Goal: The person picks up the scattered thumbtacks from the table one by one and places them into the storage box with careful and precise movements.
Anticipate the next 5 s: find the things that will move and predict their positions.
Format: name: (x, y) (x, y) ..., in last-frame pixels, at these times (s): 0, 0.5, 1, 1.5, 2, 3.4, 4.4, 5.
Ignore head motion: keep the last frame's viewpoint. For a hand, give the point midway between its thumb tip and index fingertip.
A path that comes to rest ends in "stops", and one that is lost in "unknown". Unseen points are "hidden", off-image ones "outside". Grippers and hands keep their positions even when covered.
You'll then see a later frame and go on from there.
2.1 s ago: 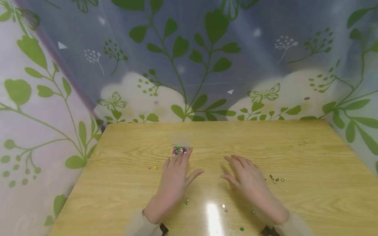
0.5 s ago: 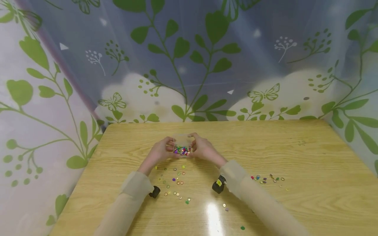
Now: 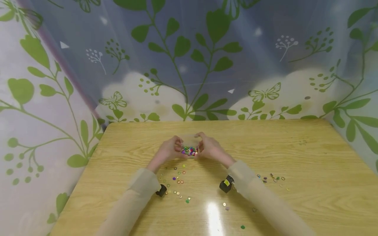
clear plastic thumbtack box: (190, 149) (200, 155) (207, 163) (214, 172) (218, 175) stops
copper thumbtack: (283, 178) (283, 178) (283, 178) (283, 178) (283, 178) (282, 177) (276, 173) (245, 168)
left hand: (186, 148) (196, 153) (204, 162) (211, 171) (214, 174) stops
right hand: (195, 145) (204, 150) (212, 157) (219, 166) (223, 170) (275, 174) (272, 170) (243, 166)

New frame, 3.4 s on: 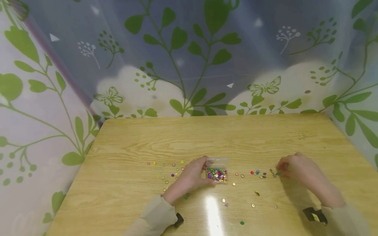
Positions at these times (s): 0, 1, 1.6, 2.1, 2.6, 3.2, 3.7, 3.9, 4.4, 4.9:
copper thumbtack: (281, 173) (276, 169) (245, 165) (227, 167) hidden hidden hidden hidden hidden hidden
dark bronze thumbtack: (271, 170) (271, 170) (271, 170) (271, 170) (271, 170) (271, 170) (271, 170) (271, 170) (269, 170) (263, 167)
right hand: (274, 170) (272, 165) (242, 162) (226, 163) (225, 164) (250, 147) (266, 158) (266, 166) (266, 169) (260, 165)

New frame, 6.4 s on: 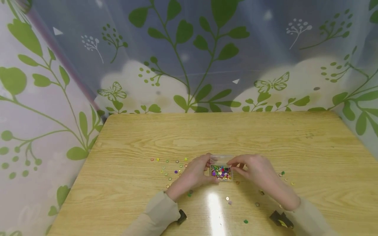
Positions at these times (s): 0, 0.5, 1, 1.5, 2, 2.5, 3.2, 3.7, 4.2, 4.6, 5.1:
green thumbtack: (246, 222) (246, 222) (246, 222) (242, 220) (232, 181) (228, 168) hidden hidden hidden hidden hidden
pale gold thumbtack: (227, 198) (227, 198) (227, 198) (227, 198) (227, 198) (227, 198) (226, 194) (225, 191) (228, 169) (225, 169) hidden
right hand: (228, 164) (233, 175) (236, 220) (238, 216) (230, 179) (228, 166) (222, 194) (226, 186) (227, 167) (226, 167) (226, 182)

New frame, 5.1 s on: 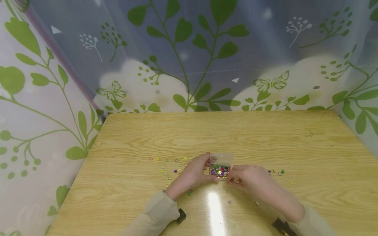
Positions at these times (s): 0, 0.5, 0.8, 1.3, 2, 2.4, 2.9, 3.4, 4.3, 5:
pale pink thumbtack: (230, 202) (230, 202) (227, 198) (227, 197) (228, 166) hidden hidden hidden hidden hidden
green thumbtack: (282, 172) (282, 172) (282, 172) (282, 172) (282, 172) (282, 172) (282, 172) (279, 168) (234, 161) hidden
right hand: (226, 181) (227, 196) (227, 197) (226, 193) (229, 164) (247, 155) (273, 162) (274, 167) (233, 159) (236, 161)

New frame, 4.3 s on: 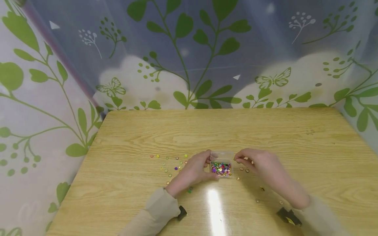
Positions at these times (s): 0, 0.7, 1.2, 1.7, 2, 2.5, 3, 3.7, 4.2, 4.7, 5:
gold thumbtack: (281, 171) (281, 171) (281, 171) (280, 172) (277, 169) (251, 162) (225, 160) hidden hidden hidden hidden
right hand: (234, 157) (236, 159) (272, 155) (275, 171) (272, 167) (248, 161) (226, 159) (240, 154) (271, 158) (281, 173) (279, 172)

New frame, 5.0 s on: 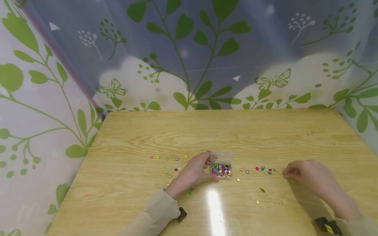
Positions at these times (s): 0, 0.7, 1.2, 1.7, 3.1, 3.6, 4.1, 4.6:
light gold thumbtack: (284, 175) (244, 162) (225, 159) hidden hidden hidden hidden hidden
yellow thumbtack: (293, 181) (293, 181) (293, 181) hidden (287, 172) (252, 165) (228, 162) hidden
right hand: (279, 173) (243, 161) (226, 157) (240, 157) (280, 173) (247, 163) (226, 160) (240, 162)

